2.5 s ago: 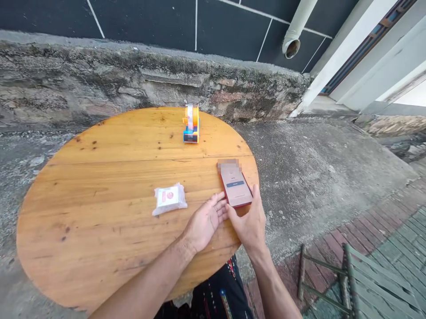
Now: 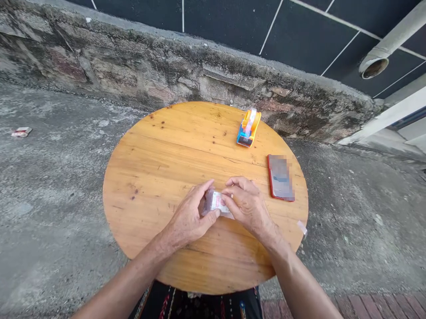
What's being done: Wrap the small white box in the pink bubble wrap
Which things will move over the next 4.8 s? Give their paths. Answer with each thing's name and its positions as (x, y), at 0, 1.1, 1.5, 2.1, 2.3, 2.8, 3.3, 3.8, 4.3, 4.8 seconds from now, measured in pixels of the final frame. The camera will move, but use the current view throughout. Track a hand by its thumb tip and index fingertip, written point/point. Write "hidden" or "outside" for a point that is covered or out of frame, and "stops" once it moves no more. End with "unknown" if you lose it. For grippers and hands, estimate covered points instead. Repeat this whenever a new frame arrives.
small white box with red logo: (219, 202) (222, 204) (222, 208) (224, 211) (224, 213) (225, 215) (225, 214) (225, 211) stops
pink bubble wrap sheet: (217, 204) (220, 204) (222, 205) (227, 200) (228, 201) (228, 198) (226, 196) (225, 199) (221, 202) (228, 200)
left hand: (217, 210)/(215, 180) (217, 214)/(219, 191) (212, 213)/(223, 194) (216, 220)/(223, 210) (219, 223)/(229, 206) (220, 222)/(233, 211) (224, 231)/(234, 205) (202, 194)/(204, 184) (225, 171)/(223, 168) (221, 169)/(220, 173)
right hand: (226, 194)/(223, 198) (226, 178)/(226, 182) (229, 175)/(230, 179) (240, 165)/(240, 170) (240, 164)/(240, 169) (242, 152)/(243, 157) (233, 150)/(234, 154) (238, 164)/(241, 172) (224, 174)/(225, 174) (249, 173)/(245, 178)

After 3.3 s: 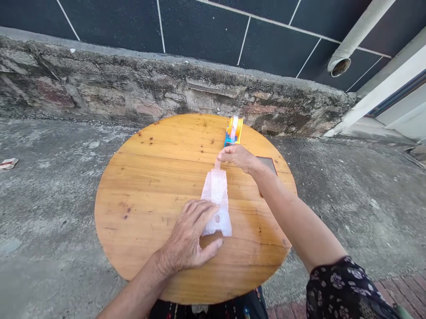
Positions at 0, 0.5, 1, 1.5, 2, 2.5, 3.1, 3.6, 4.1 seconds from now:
left hand: (216, 236)/(222, 209) (192, 203)/(193, 193) (213, 178)/(212, 175) (210, 176)/(209, 180) (206, 172)/(204, 171) (217, 194)/(208, 191) (185, 191)/(182, 183) (192, 194)/(184, 185) (188, 193)/(186, 195)
right hand: (218, 157)/(220, 160) (223, 170)/(228, 177) (212, 181)/(214, 180) (236, 177)/(234, 182) (241, 178)/(241, 185) (239, 180)/(238, 184) (239, 181)/(238, 184) (240, 178)/(239, 182) (232, 204)/(230, 190)

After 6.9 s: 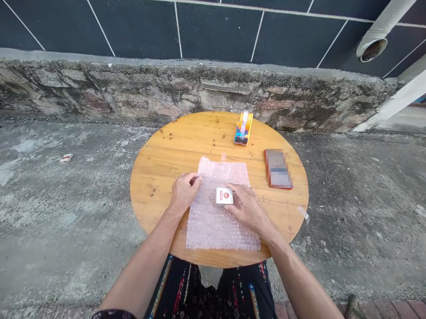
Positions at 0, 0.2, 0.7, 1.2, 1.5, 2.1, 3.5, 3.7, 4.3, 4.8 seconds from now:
small white box with red logo: (224, 196) (245, 195) (269, 200) stops
pink bubble wrap sheet: (222, 206) (222, 204) (219, 200) stops
left hand: (201, 178)/(201, 180) (200, 178)/(200, 180) (198, 175)/(197, 177) (201, 183)/(206, 175) (214, 199)/(217, 182) (216, 193)/(221, 178) (217, 192)/(220, 176) (217, 191)/(219, 176) (214, 190)/(215, 174) (212, 212)/(218, 191)
right hand: (229, 204)/(224, 185) (248, 202)/(248, 184) (271, 209)/(274, 187) (237, 211)/(227, 195) (222, 200)/(220, 182) (219, 202)/(223, 183) (222, 191)/(222, 177) (221, 192)/(219, 178) (220, 193)/(225, 178) (221, 192)/(225, 177)

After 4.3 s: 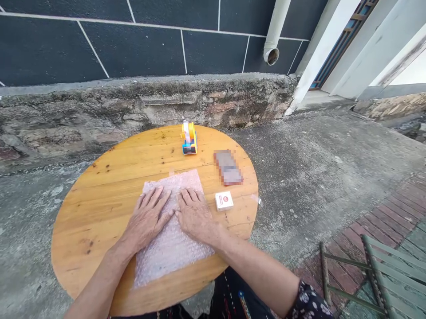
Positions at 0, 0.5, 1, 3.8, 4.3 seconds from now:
left hand: (171, 211)/(170, 193) (173, 237)/(173, 211) (154, 243)/(152, 219) (135, 240)/(135, 227) (131, 241)/(134, 229)
right hand: (176, 212)/(178, 194) (177, 211)/(178, 194) (179, 211)/(178, 194) (270, 268)/(257, 261) (222, 207)/(219, 189)

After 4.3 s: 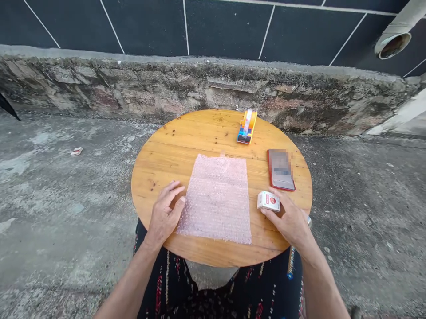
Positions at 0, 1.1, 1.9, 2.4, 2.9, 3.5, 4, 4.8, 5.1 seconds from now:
small white box with red logo: (269, 201) (218, 192) stops
pink bubble wrap sheet: (218, 198) (218, 198) (218, 198) (218, 198) (216, 196) (217, 188) (220, 179) stops
left hand: (183, 198)/(185, 190) (189, 202)/(194, 195) (192, 203)/(195, 196) (187, 201)/(190, 194) (184, 203)/(188, 196) (201, 219)/(206, 218) (206, 195)/(208, 197) (215, 189)/(214, 193) (211, 192)/(212, 196)
right hand: (265, 208)/(268, 189) (214, 202)/(212, 184) unknown

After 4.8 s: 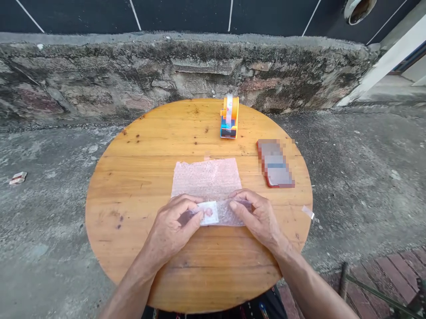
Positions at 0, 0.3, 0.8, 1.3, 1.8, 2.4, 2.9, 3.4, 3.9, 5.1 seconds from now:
small white box with red logo: (208, 213) (207, 213) (207, 212) (208, 203) (208, 205) (206, 213) stops
pink bubble wrap sheet: (208, 192) (208, 195) (207, 200) (207, 193) (206, 191) (211, 198) (211, 198) (209, 197) (209, 197) (212, 202)
left hand: (203, 212)/(203, 216) (198, 218)/(200, 222) (196, 226)/(200, 232) (197, 216)/(200, 218) (197, 206)/(199, 208) (197, 207)/(199, 207) (198, 208)/(195, 205) (197, 208)/(193, 200) (198, 208)/(194, 200) (195, 220)/(201, 220)
right hand: (233, 203)/(232, 205) (247, 186)/(241, 184) (214, 217)/(198, 202) (220, 207)/(208, 191) (227, 232)/(213, 185) (225, 228)/(212, 187) (224, 212)/(213, 198) (221, 214)/(209, 198) (220, 216)/(208, 203) (235, 208)/(220, 194)

